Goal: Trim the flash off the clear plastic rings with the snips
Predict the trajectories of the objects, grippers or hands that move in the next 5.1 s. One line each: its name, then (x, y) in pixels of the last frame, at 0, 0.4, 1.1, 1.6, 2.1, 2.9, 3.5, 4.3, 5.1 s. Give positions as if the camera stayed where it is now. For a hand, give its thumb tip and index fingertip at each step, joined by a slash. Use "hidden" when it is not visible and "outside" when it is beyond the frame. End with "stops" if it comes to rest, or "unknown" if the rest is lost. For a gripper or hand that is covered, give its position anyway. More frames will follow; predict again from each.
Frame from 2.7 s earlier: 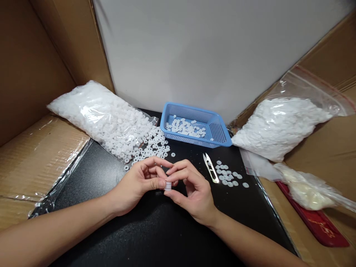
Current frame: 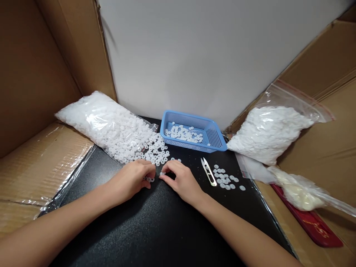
stack of clear plastic rings: hidden hidden (166, 172) (166, 172) (161, 183) (169, 180) (164, 179) (166, 188) (167, 185)
left hand: (145, 181)/(150, 184) (147, 184)/(151, 188) (153, 174)/(155, 177) (153, 176)/(156, 176) (154, 178)/(156, 179) (168, 171)/(166, 170) (168, 173)/(161, 169) (171, 180)/(168, 169) (171, 181)/(169, 168)
right hand: (161, 175)/(163, 177) (169, 172)/(169, 175) (167, 171)/(166, 172) (167, 171)/(164, 172) (161, 183)/(165, 186) (167, 185)/(174, 179) (161, 182)/(165, 180) (164, 193)/(163, 184) (166, 190)/(167, 182)

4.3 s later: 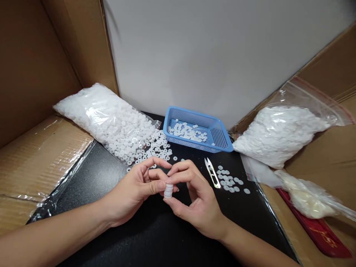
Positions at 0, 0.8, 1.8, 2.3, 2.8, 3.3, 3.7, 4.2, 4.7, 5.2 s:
stack of clear plastic rings: (169, 190) (170, 187) (169, 187) (167, 184) (167, 182) (168, 185) (165, 177) hidden hidden hidden
left hand: (176, 183)/(171, 169) (175, 184)/(173, 169) (174, 185)/(171, 169) (175, 183)/(172, 171) (173, 177)/(171, 178) (175, 184)/(162, 182) (171, 176)/(172, 172) (169, 163)/(165, 165) (182, 126)/(181, 126) (177, 135)/(177, 137)
right hand: (166, 195)/(166, 186) (169, 191)/(170, 184) (164, 196)/(167, 182) (184, 170)/(182, 171) (171, 185)/(173, 188) (170, 188)/(170, 191) (183, 172)/(188, 175) (191, 171)/(194, 171) (209, 196)/(207, 190) (180, 163)/(184, 156)

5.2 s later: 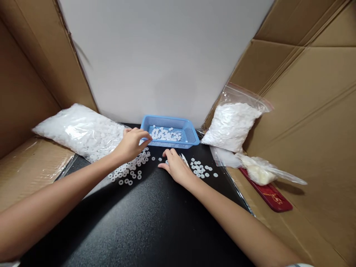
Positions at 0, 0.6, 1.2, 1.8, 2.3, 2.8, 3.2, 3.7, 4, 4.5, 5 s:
stack of clear plastic rings: hidden hidden hidden hidden hidden (140, 173) (138, 175) (140, 175) (140, 176) (137, 181) (136, 186)
left hand: (150, 140)/(151, 143) (131, 163)/(132, 166) (130, 164)/(132, 167) (133, 178)/(134, 180) (133, 179)/(135, 183) (140, 176)/(142, 173) (139, 176)/(140, 168) (140, 174)/(145, 166) (139, 173)/(147, 163) (136, 174)/(146, 161) (137, 180)/(145, 162)
right hand: (159, 165)/(161, 158) (169, 163)/(170, 156) (167, 161)/(168, 160) (144, 176)/(137, 176) (137, 182)/(136, 186) (142, 172)/(142, 173) (138, 177)/(137, 175) (137, 180)/(137, 171) (138, 180)/(138, 174) (136, 185)/(136, 178) (136, 192)/(134, 182)

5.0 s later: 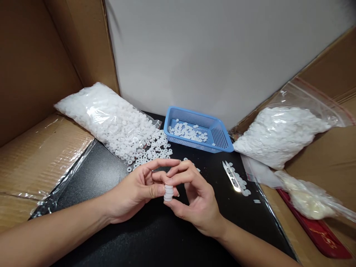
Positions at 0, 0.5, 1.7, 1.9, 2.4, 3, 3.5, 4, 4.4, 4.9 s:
stack of clear plastic rings: (169, 193) (171, 193) (169, 194) (171, 192) (170, 193) (199, 136) hidden hidden hidden hidden
left hand: (173, 188)/(179, 163) (174, 189)/(183, 168) (172, 181)/(177, 171) (173, 184)/(182, 172) (175, 191)/(179, 175) (146, 143)/(149, 153) (138, 183)/(143, 179) (141, 177)/(144, 177) (148, 183)/(151, 185) (157, 184)/(159, 183)
right hand: (164, 198)/(167, 187) (167, 198)/(170, 188) (168, 201)/(168, 190) (168, 199)/(169, 186) (167, 197)/(167, 188) (195, 140)/(195, 133) (163, 164)/(164, 163) (166, 166)/(167, 163) (167, 162)/(169, 162) (166, 161)/(167, 163)

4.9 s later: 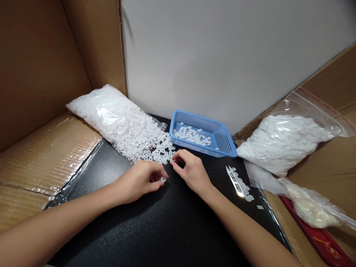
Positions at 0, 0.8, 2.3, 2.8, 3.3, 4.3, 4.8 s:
stack of clear plastic rings: (163, 179) (167, 172) (169, 173) (186, 158) (196, 157) (177, 178) (176, 181)
left hand: (163, 184)/(166, 183) (173, 175)/(172, 163) (174, 173)/(175, 159) (172, 172)/(174, 163) unknown
right hand: (172, 162)/(174, 164) (165, 184)/(167, 165) (164, 181)/(168, 168) (182, 161)/(187, 154) (191, 164)/(196, 153) (173, 184)/(176, 173) (173, 187)/(175, 177)

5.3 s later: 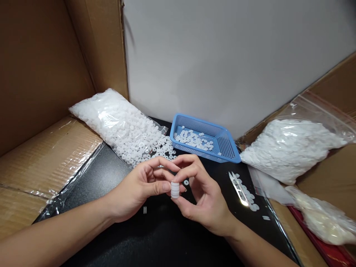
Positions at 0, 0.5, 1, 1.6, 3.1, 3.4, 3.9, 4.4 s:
metal thread snips: (239, 189) (239, 189) (239, 189) (239, 189) (239, 189) (238, 186) (235, 186) (222, 183)
stack of clear plastic rings: (175, 190) (176, 190) (173, 188) (174, 187) (170, 172) (172, 174) (174, 179) (174, 179)
left hand: (180, 184)/(177, 173) (182, 188)/(177, 177) (183, 192)/(175, 179) (176, 171)/(178, 186) (176, 171)/(175, 168) (178, 174)/(174, 168) (181, 188)/(175, 176) (181, 187)/(175, 173)
right hand: (172, 196)/(174, 187) (173, 197)/(175, 188) (171, 195)/(172, 187) (176, 192)/(174, 183) (191, 163)/(191, 164) (234, 177)/(238, 177) (234, 177)/(238, 182) (218, 168)/(214, 172)

